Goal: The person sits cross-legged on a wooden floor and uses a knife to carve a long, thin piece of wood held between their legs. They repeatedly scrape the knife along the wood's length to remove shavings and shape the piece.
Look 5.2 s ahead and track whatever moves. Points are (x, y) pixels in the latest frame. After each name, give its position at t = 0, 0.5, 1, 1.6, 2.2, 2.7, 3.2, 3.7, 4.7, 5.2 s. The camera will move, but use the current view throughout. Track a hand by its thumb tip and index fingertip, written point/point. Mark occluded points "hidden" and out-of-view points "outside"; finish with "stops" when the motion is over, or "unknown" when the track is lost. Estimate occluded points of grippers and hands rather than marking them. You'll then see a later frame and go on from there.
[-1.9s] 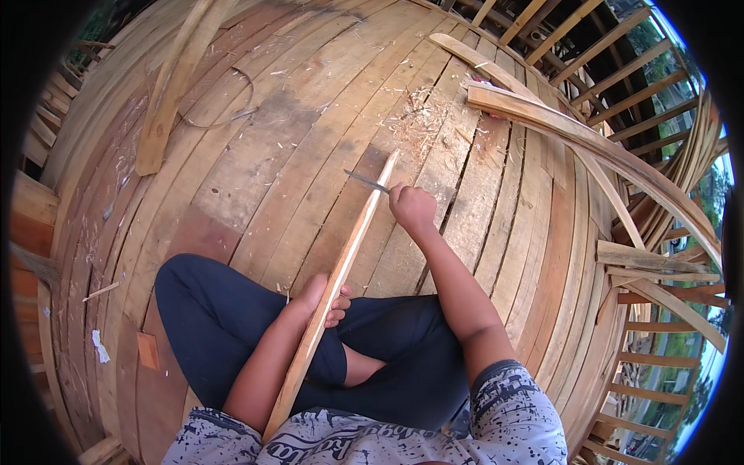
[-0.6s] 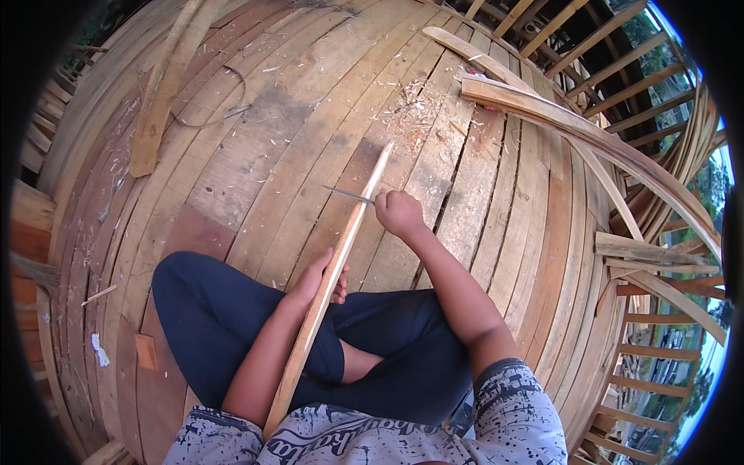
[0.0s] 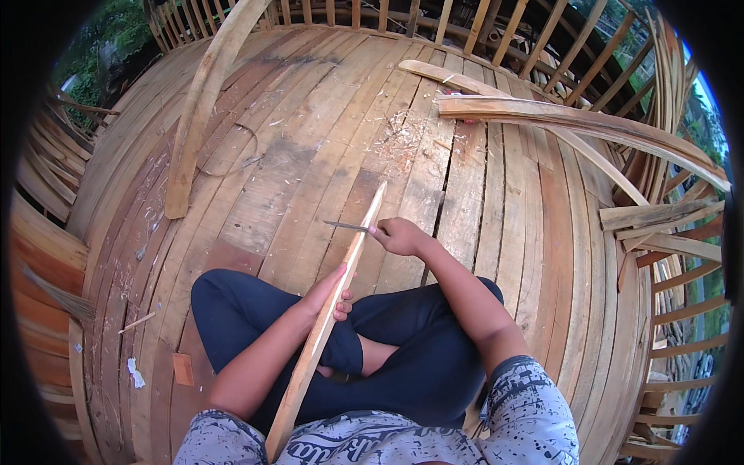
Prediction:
long thin wooden stick: (329, 310) (319, 321) (323, 316) (329, 317) (336, 311) (334, 311) (347, 303) stops
carving knife: (364, 229) (355, 243) (354, 243) (360, 229) (385, 207) (370, 217) (405, 194) (399, 199) (383, 210) (410, 191)
left hand: (343, 262)/(357, 277) (336, 279)/(348, 298) (345, 261)/(352, 275) (349, 271)/(352, 280) (349, 271)/(352, 282) (343, 266)/(351, 283) (348, 258)/(359, 281) stops
right hand: (370, 228)/(385, 239) (366, 245)/(380, 253) (366, 243)/(376, 249) (374, 220)/(386, 231) (388, 206)/(398, 220) (387, 204)/(397, 214) (411, 190)/(424, 203) (405, 196)/(417, 206) (398, 195)/(411, 201) (414, 187)/(430, 200)

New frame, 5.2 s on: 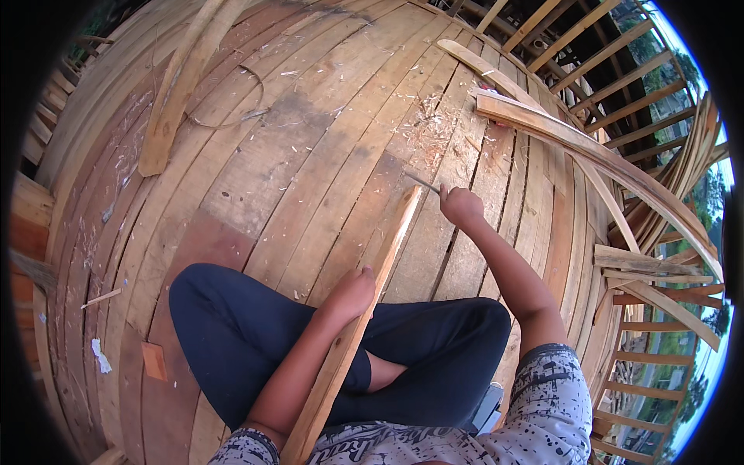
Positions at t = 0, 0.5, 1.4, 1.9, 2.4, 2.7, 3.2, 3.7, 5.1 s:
carving knife: (434, 189) (398, 215) (410, 207) (426, 195) (413, 212) (435, 201) (446, 201) (410, 226) (423, 216)
right hand: (441, 187)/(452, 204) (417, 215)/(424, 227) (424, 203)/(432, 210) (440, 192)/(446, 201) (424, 207)/(432, 217) (447, 200)/(451, 211) (454, 204)/(465, 226) (429, 218)/(435, 229) (431, 216)/(437, 223)

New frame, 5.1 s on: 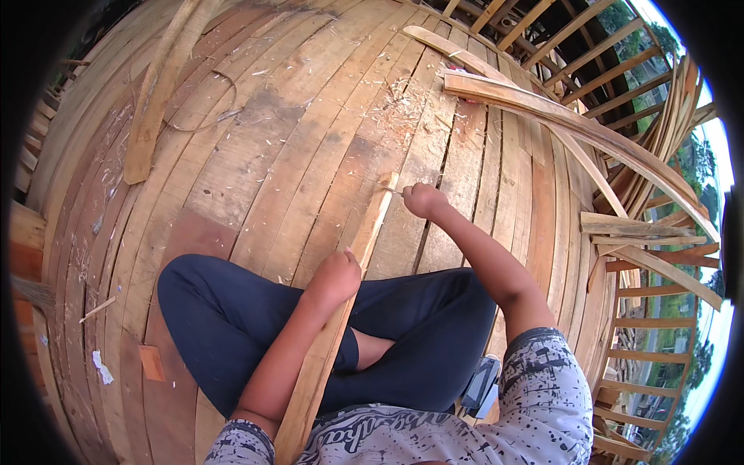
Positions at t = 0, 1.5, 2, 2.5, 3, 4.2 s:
carving knife: (398, 193) (415, 180) (416, 180) (382, 220) (378, 216) (397, 194)
right hand: (404, 191)/(412, 199) (428, 177)/(434, 188) (419, 193)/(428, 202) (387, 221)/(403, 234) (388, 218)/(401, 227) (405, 192)/(413, 205)

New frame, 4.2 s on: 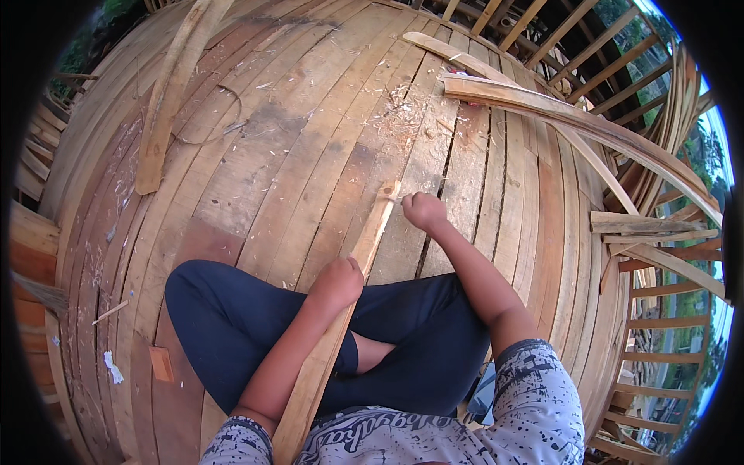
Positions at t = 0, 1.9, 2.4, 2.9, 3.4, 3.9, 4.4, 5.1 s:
long thin wooden stick: (339, 316) (336, 327) (336, 327) (336, 327) (332, 330) (332, 325) (335, 326) (325, 303)
carving knife: (398, 200) (374, 202) (377, 201) (381, 202) (374, 215) (392, 196) (406, 186) (437, 205)
right hand: (406, 198)/(414, 210) (390, 201)/(398, 214) (390, 200)/(400, 214) (392, 201)/(402, 216) (395, 201)/(408, 212) (401, 191)/(411, 204) (415, 182)/(424, 195) (443, 208)/(447, 201)

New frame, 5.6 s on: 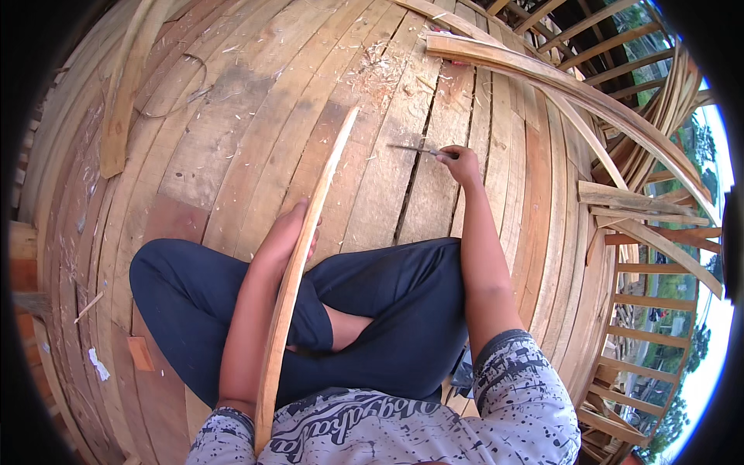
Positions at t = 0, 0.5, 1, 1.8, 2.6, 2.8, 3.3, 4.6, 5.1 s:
long thin wooden stick: (294, 270) (284, 265) (288, 262) (286, 260) (287, 262) (287, 266) (304, 274) (307, 272) (306, 261)
carving knife: (427, 151) (375, 189) (374, 172) (372, 166) (405, 154) (407, 136) (365, 137) (363, 144) (342, 155)
left hand: (301, 198)/(314, 223) (293, 196)/(309, 220) (294, 193)/(311, 218) (292, 191)/(308, 216) (293, 191)/(308, 217) (306, 191)/(310, 223) (316, 207)/(317, 241) (322, 218)/(315, 242) (316, 216)/(317, 243)
right hand: (434, 162)/(437, 154) (394, 177)/(393, 169) (392, 170)/(391, 163) (391, 172)/(391, 163) (420, 162)/(418, 157) (415, 149)/(414, 150) (368, 138)/(383, 158) (367, 146)/(382, 166) (353, 151)/(368, 176)

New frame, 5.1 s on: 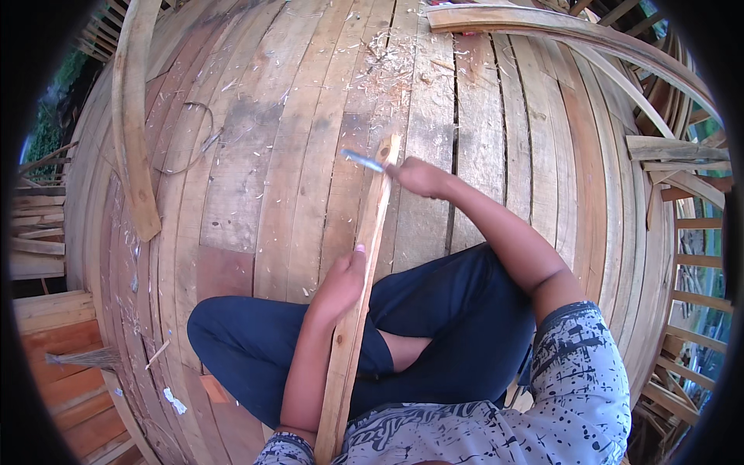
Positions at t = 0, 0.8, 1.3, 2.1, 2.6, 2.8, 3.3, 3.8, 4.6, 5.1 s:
long thin wooden stick: (359, 293) (356, 290) (353, 289) (355, 284) (354, 284) (355, 281) stops
carving knife: (379, 167) (374, 169) (368, 182) (371, 176) (366, 181) (388, 147) (388, 146) (389, 141) (385, 143) (365, 172)
right hand: (389, 162)/(412, 183) (387, 164)/(406, 180) (384, 169)/(406, 192) (385, 166)/(406, 184) (379, 172)/(402, 193) (385, 159)/(407, 186) (396, 146)/(416, 174) (392, 148)/(414, 176) (386, 151)/(408, 182) (375, 169)/(403, 195)

